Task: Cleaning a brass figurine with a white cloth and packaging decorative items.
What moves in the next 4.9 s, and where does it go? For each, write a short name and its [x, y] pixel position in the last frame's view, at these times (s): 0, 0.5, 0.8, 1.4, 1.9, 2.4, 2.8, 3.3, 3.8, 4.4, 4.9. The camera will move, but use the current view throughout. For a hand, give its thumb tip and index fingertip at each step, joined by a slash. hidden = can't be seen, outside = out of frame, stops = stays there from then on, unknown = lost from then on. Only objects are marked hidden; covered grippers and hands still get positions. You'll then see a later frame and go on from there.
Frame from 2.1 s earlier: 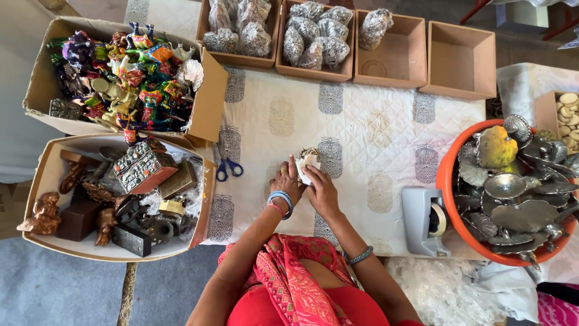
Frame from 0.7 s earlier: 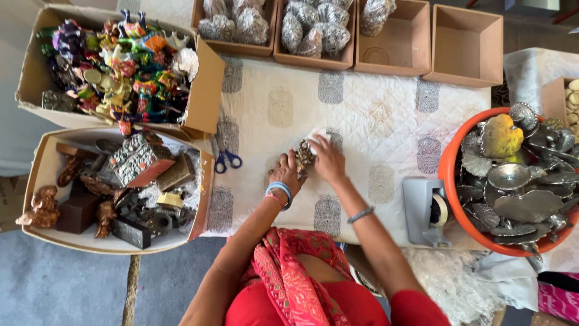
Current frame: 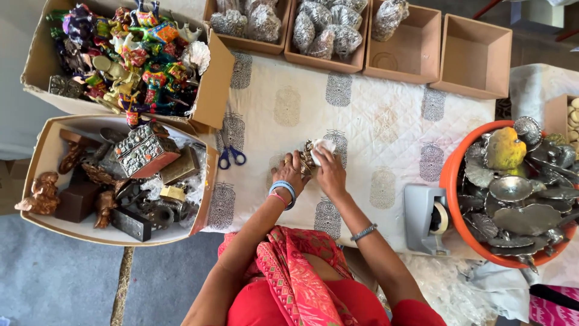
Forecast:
white cloth: [323, 149] [333, 145] [336, 149] [322, 150] [308, 152] [329, 172] [318, 153] [327, 153] [311, 187] [318, 165] [321, 146]
right hand: [323, 166]/[315, 150] [329, 165]/[324, 146] [330, 171]/[324, 153] [318, 169]/[315, 153] [309, 172]/[301, 153] [331, 186]/[325, 172] [323, 165]/[313, 153] [322, 170]/[326, 149] [321, 198]/[308, 188] [317, 185]/[315, 166] [323, 168]/[315, 146]

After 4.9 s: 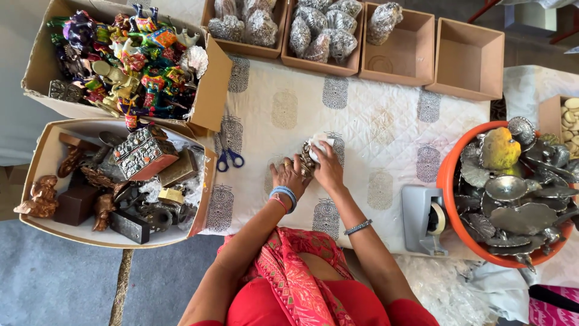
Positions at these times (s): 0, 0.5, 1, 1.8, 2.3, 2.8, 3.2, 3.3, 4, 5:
white cloth: [319, 145] [313, 146] [307, 142] [307, 155] [301, 152] [308, 157] [333, 170] [320, 163] [321, 154] [332, 163]
right hand: [321, 166]/[313, 145] [323, 166]/[309, 150] [311, 140]/[307, 140] [315, 171]/[302, 157] [309, 161]/[298, 152] [316, 174]/[304, 156] [339, 185]/[335, 169] [326, 175]/[320, 162] [326, 170]/[316, 149] [339, 176]/[334, 159]

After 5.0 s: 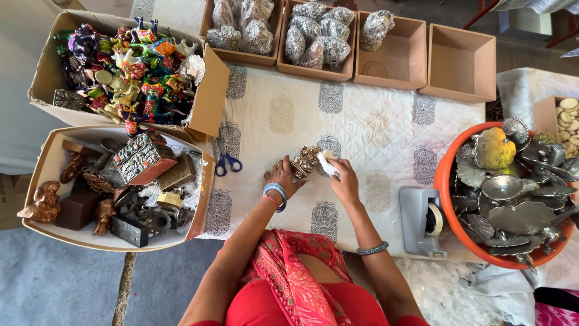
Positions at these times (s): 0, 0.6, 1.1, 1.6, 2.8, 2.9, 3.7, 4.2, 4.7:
white cloth: [327, 163] [328, 172] [326, 159] [321, 163] [313, 159] [311, 162] [306, 172] [312, 159] [297, 162]
left hand: [307, 181]/[286, 156] [307, 181]/[285, 156] [306, 182]/[286, 158] [307, 183]/[287, 157] [304, 175]/[295, 162] [303, 174]/[294, 162] [293, 168]/[293, 162] [288, 162]/[292, 160] [297, 175]/[285, 159]
right hand: [336, 176]/[329, 158] [335, 187]/[330, 171] [335, 164]/[327, 155] [330, 170]/[320, 162] [320, 177]/[314, 152] [318, 180]/[313, 157] [312, 185]/[307, 167] [320, 170]/[315, 154] [302, 173]/[296, 157]

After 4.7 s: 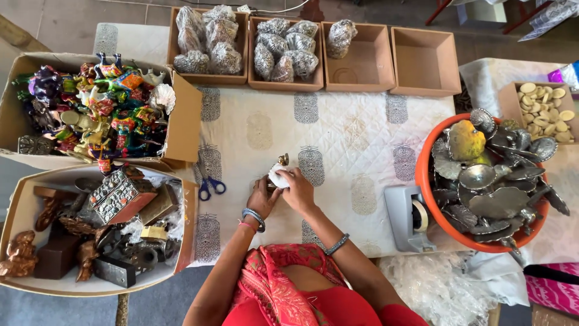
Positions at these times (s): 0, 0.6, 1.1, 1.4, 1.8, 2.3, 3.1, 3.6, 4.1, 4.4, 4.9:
white cloth: [279, 176] [283, 160] [285, 172] [296, 192] [278, 180] [306, 177] [301, 174] [280, 155] [288, 173] [268, 177] [291, 204]
left hand: [281, 188]/[268, 174] [290, 190]/[270, 176] [268, 188]/[266, 184] [268, 189]/[266, 184] [269, 186]/[268, 180] [278, 189]/[267, 170] [278, 182]/[262, 172] [280, 186]/[262, 172] [281, 187]/[263, 171] [277, 191]/[264, 172] [267, 185]/[261, 171]
right hand: [286, 185]/[277, 171] [293, 174]/[284, 153] [295, 187]/[286, 168] [304, 200]/[298, 186] [289, 195]/[279, 178] [313, 190]/[311, 176] [306, 190]/[301, 177] [294, 166]/[280, 149] [300, 183]/[288, 168] [279, 186]/[266, 174] [304, 215]/[291, 201]

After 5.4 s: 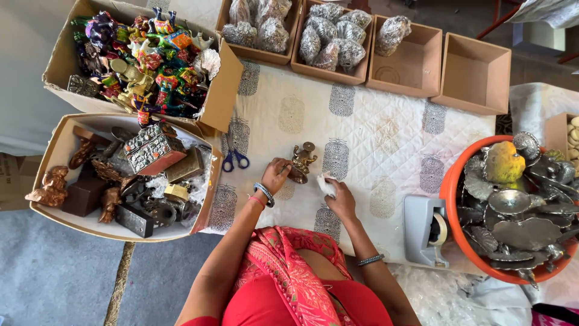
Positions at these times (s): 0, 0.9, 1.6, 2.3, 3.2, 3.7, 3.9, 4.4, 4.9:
white cloth: [326, 185] [321, 173] [311, 170] [311, 170] [304, 163] [313, 150] [306, 158] [293, 161] [302, 172]
left hand: [289, 166]/[291, 161] [290, 170]/[289, 167] [251, 176]/[252, 177] [268, 186]/[263, 174] [283, 171]/[285, 165] stops
right hand: [328, 196]/[327, 178] [312, 183]/[321, 169] [303, 177]/[314, 164] [303, 177]/[313, 165] [312, 176]/[299, 160] [320, 163]/[318, 146] [314, 175]/[304, 156] [301, 170]/[296, 152] [308, 186]/[304, 166]

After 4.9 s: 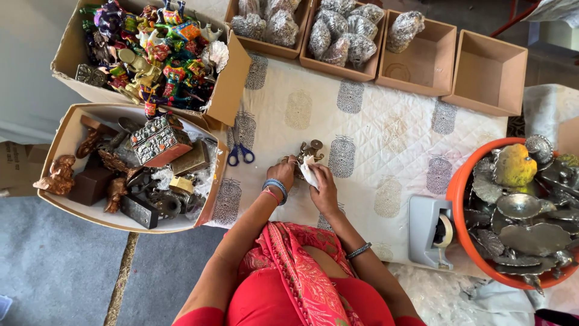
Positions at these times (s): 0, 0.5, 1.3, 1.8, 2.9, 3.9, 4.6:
white cloth: [308, 171] [332, 166] [313, 172] [306, 154] [323, 159] [332, 159] [328, 151]
left hand: [289, 169]/[291, 160] [299, 173]/[291, 151] [307, 181]/[296, 153] [307, 182]/[296, 155] [310, 182]/[296, 156] [308, 170]/[307, 165] [300, 162]/[305, 165]
right hand: [313, 185]/[311, 166] [337, 181]/[335, 166] [321, 187]/[316, 165] [315, 171]/[308, 152] [329, 173]/[329, 153] [335, 172]/[332, 153] [331, 174]/[323, 152]

